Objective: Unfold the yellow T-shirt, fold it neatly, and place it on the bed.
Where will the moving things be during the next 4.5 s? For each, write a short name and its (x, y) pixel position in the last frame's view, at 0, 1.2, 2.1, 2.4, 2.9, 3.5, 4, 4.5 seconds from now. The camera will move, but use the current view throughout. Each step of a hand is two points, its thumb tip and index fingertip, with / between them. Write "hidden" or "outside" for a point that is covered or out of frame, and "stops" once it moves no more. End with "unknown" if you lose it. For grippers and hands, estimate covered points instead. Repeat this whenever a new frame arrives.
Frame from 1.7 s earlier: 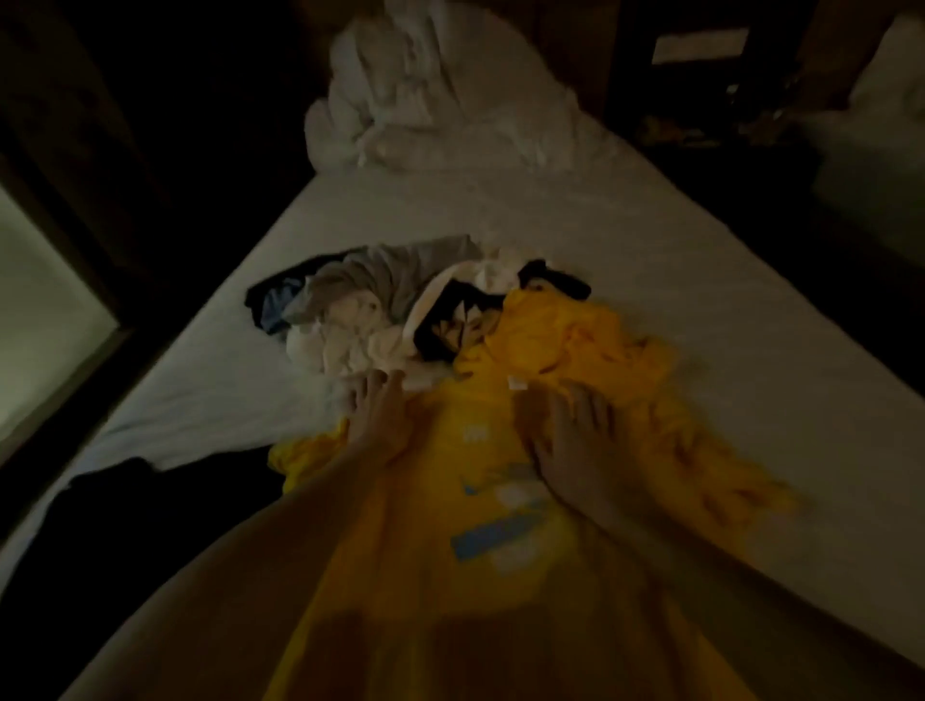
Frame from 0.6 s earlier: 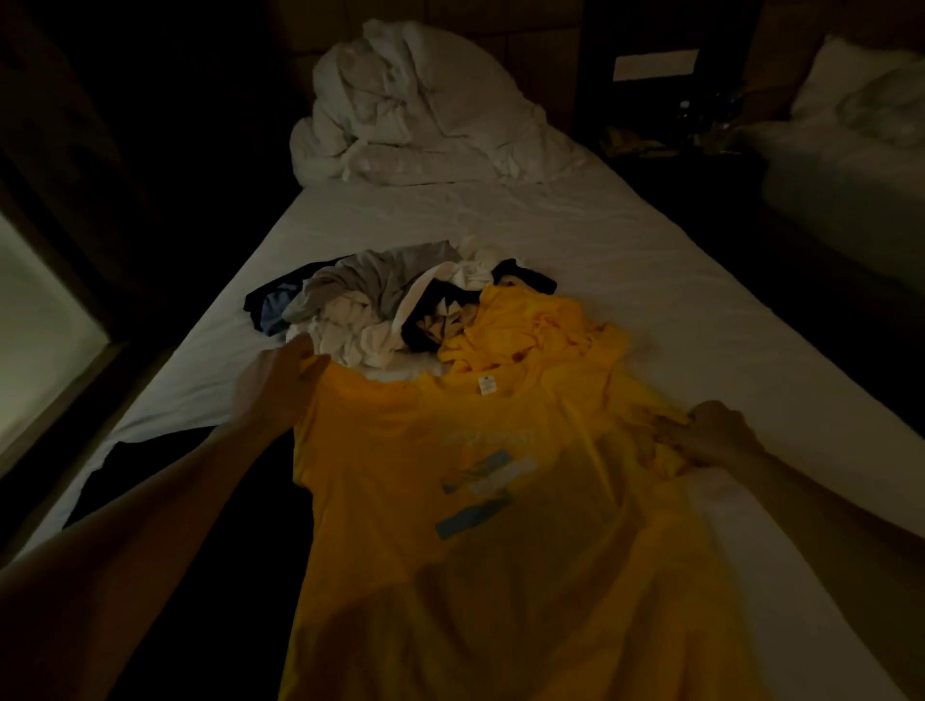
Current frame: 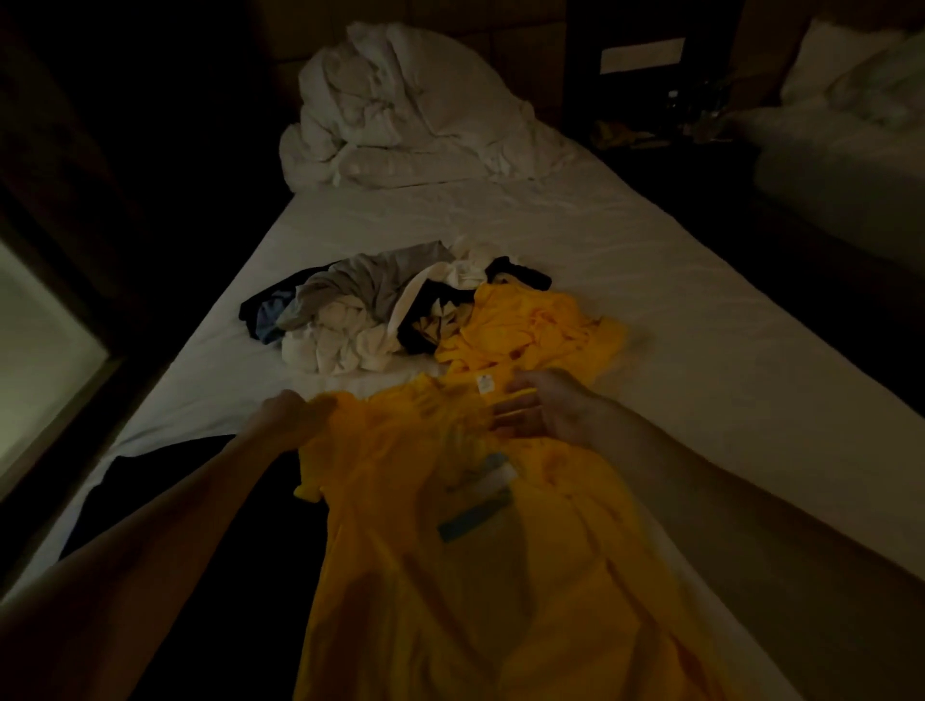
yellow T-shirt with blue print: (484, 549) (509, 585) (510, 581) (512, 562) (516, 574) (515, 500) (499, 476) (506, 486)
left hand: (347, 384)/(295, 417) outside/(368, 685) outside outside outside (385, 669)/(399, 647) (393, 436)/(394, 434) (424, 407)/(385, 392)
right hand: (510, 380)/(506, 395) (643, 638)/(685, 601) outside outside outside (715, 658)/(694, 664) (597, 384)/(619, 422) (541, 374)/(585, 368)

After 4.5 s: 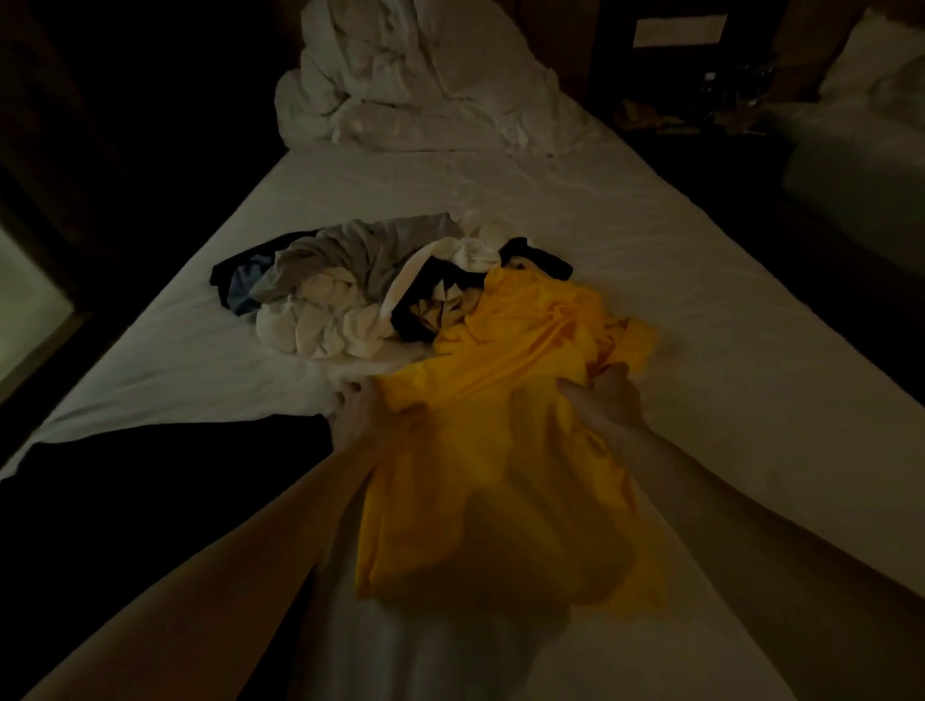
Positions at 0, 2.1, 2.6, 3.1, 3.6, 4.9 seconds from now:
yellow T-shirt with blue print: (499, 491) (220, 601) (116, 538) stops
plain yellow T-shirt: (546, 309) (546, 309) (546, 309) (546, 309) (540, 328) outside
left hand: (418, 407)/(373, 384) (50, 450)/(38, 457) (261, 444)/(254, 408) (460, 402)/(437, 365) (499, 365)/(471, 332) outside/(382, 670)
right hand: (557, 378)/(607, 375) (277, 459)/(297, 451) (422, 441)/(452, 381) (558, 395)/(571, 343) (556, 353)/(564, 352) (514, 621)/(523, 579)

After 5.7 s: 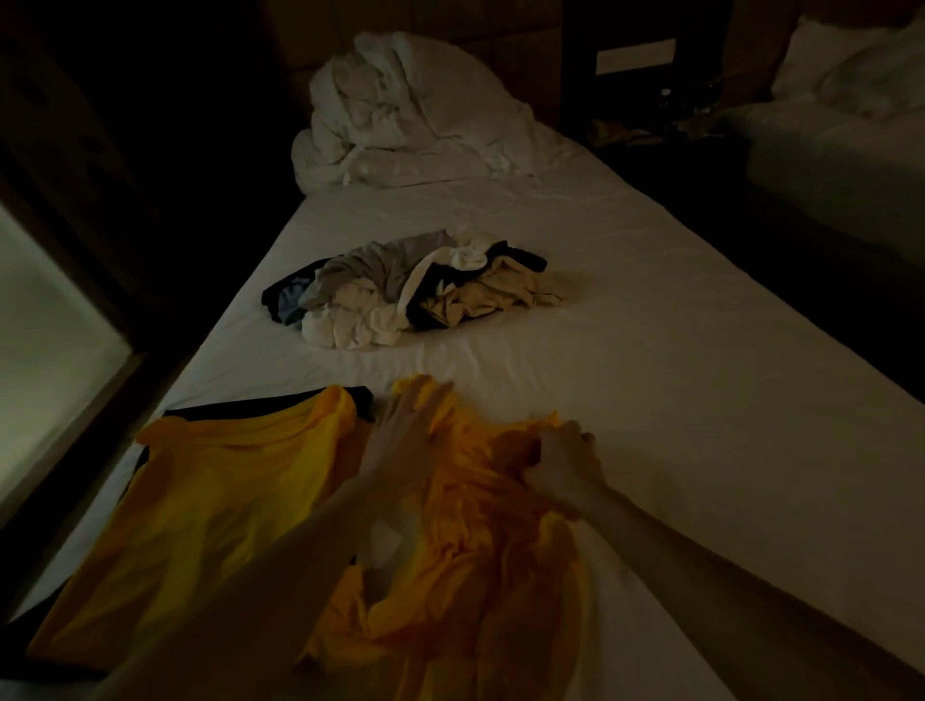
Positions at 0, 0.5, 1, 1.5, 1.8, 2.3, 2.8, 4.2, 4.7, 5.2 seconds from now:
plain yellow T-shirt: (477, 556) (491, 533) (495, 532) (489, 531) (493, 492) (534, 471) hidden (515, 483) (532, 482) (554, 475)
left hand: (447, 426)/(447, 386) (407, 445)/(427, 379) (480, 427)/(484, 406) (396, 460)/(381, 423) (398, 357)/(377, 342) (317, 191)/(331, 171) unknown
right hand: (523, 467)/(533, 446) (659, 427)/(660, 403) (541, 428)/(532, 368) (524, 405)/(517, 389) (537, 335)/(560, 307) (727, 115)/(780, 148) unknown

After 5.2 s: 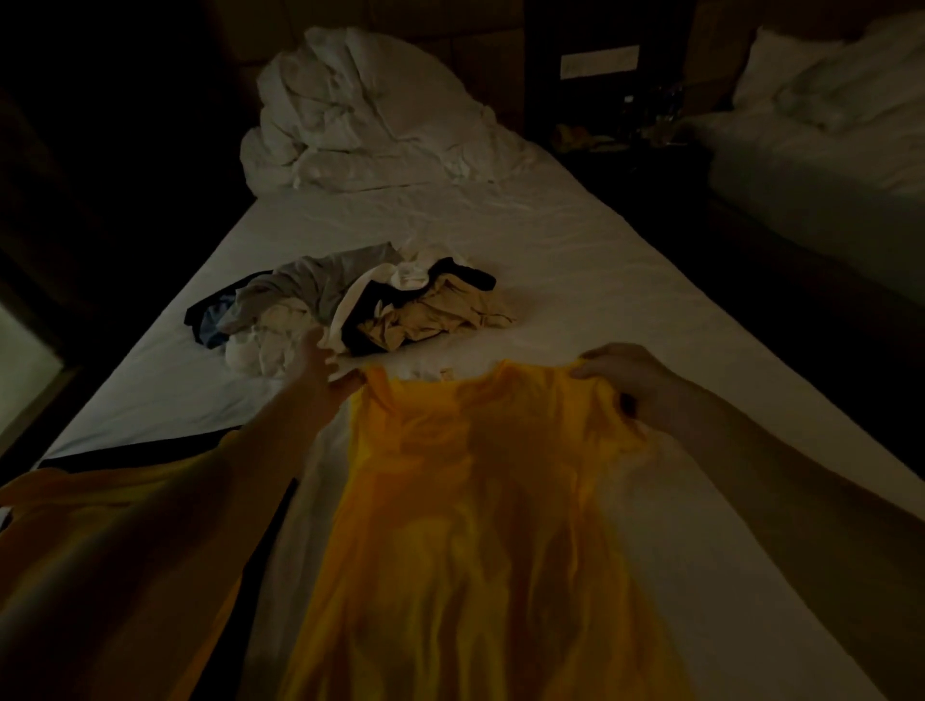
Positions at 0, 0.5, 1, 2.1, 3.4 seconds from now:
plain yellow T-shirt: (484, 535) (473, 577) (474, 623) (466, 617) (454, 464)
left hand: (335, 332)/(345, 344) (296, 374)/(339, 357) outside outside (344, 395)/(335, 385)
right hand: (564, 378)/(572, 369) (497, 429)/(491, 419) outside/(663, 697) outside (518, 361)/(533, 382)

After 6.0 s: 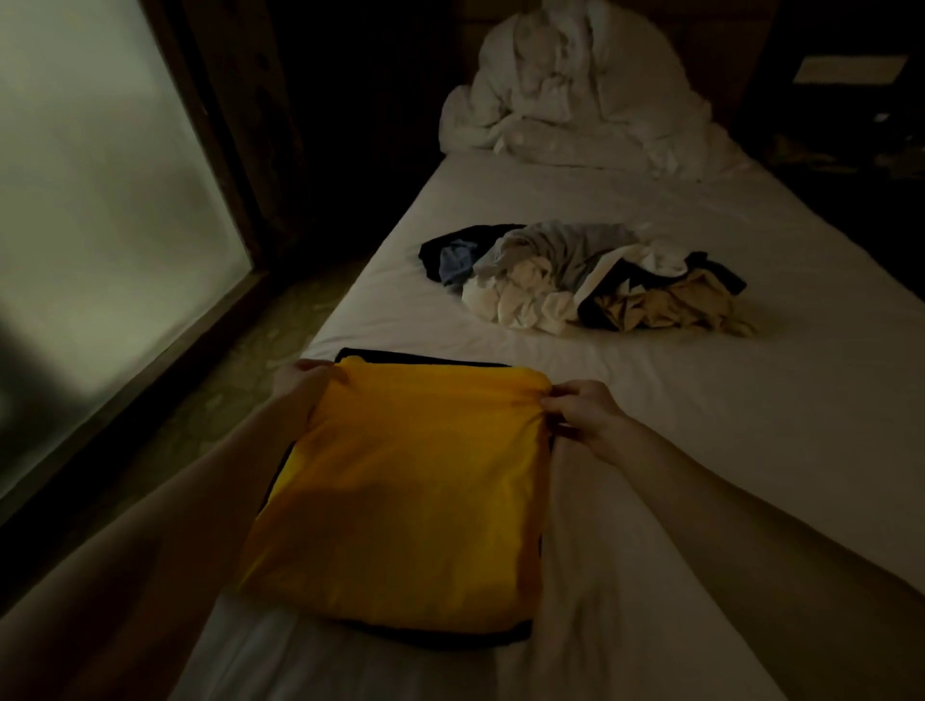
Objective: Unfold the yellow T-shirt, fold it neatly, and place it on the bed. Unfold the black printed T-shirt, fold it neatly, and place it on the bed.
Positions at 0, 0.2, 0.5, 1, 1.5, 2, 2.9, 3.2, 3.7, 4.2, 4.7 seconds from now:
plain yellow T-shirt: (412, 491) (336, 431) stops
black printed T-shirt: (632, 276) (632, 276) (632, 276) (632, 276) (632, 276) (708, 322) (755, 465) (745, 441) (750, 389) (751, 379) (897, 509)
tan garment: (672, 306) (672, 306) (672, 306) (672, 306) (669, 306) (797, 352) outside stops
right hand: (536, 400)/(542, 396) (585, 385)/(596, 385) (691, 394)/(711, 348) (731, 334)/(737, 308) (697, 321)/(710, 303) (768, 357)/(760, 382) (828, 523)/(819, 495) (876, 401)/(858, 419) (895, 325)/outside outside outside/(896, 283)

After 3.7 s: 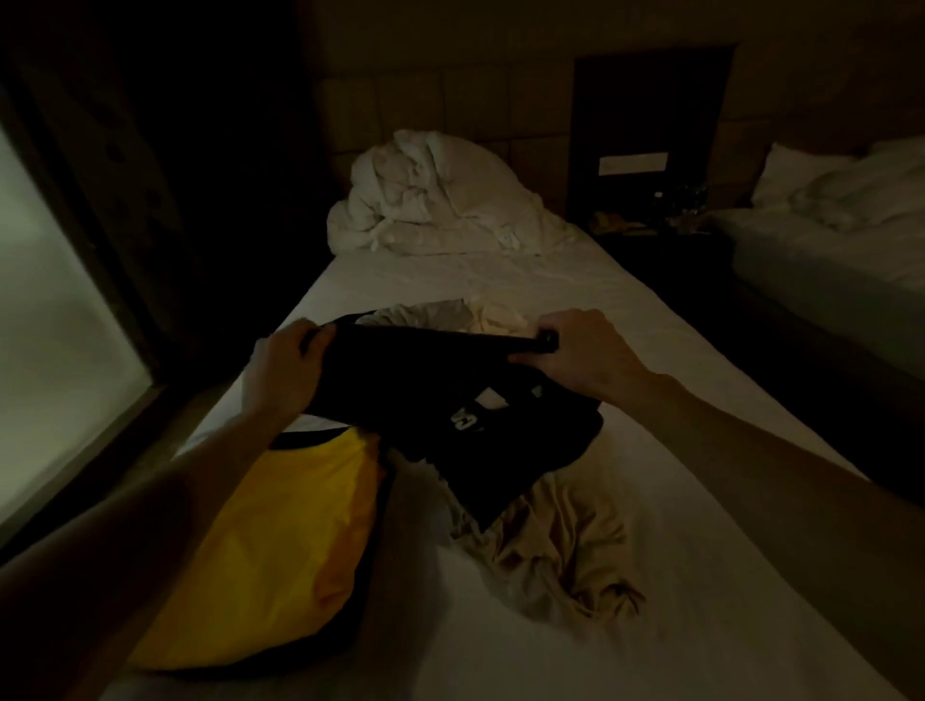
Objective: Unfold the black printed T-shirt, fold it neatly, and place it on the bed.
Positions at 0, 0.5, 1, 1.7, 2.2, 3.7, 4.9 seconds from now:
black printed T-shirt: (470, 405) (457, 398) (550, 464) (458, 481) (489, 434) (498, 388) (538, 497)
left hand: (328, 321)/(324, 337) (325, 333)/(311, 296) (509, 509)/(516, 477) (466, 419)/(449, 390) (435, 340)/(432, 352) (406, 314)/(382, 281) (492, 395)/(530, 390)
right hand: (505, 350)/(541, 357) (542, 220)/(533, 250) (519, 297)/(503, 325) (463, 422)/(477, 401) (510, 370)/(499, 370) (591, 275)/(586, 275) (562, 433)/(596, 376)

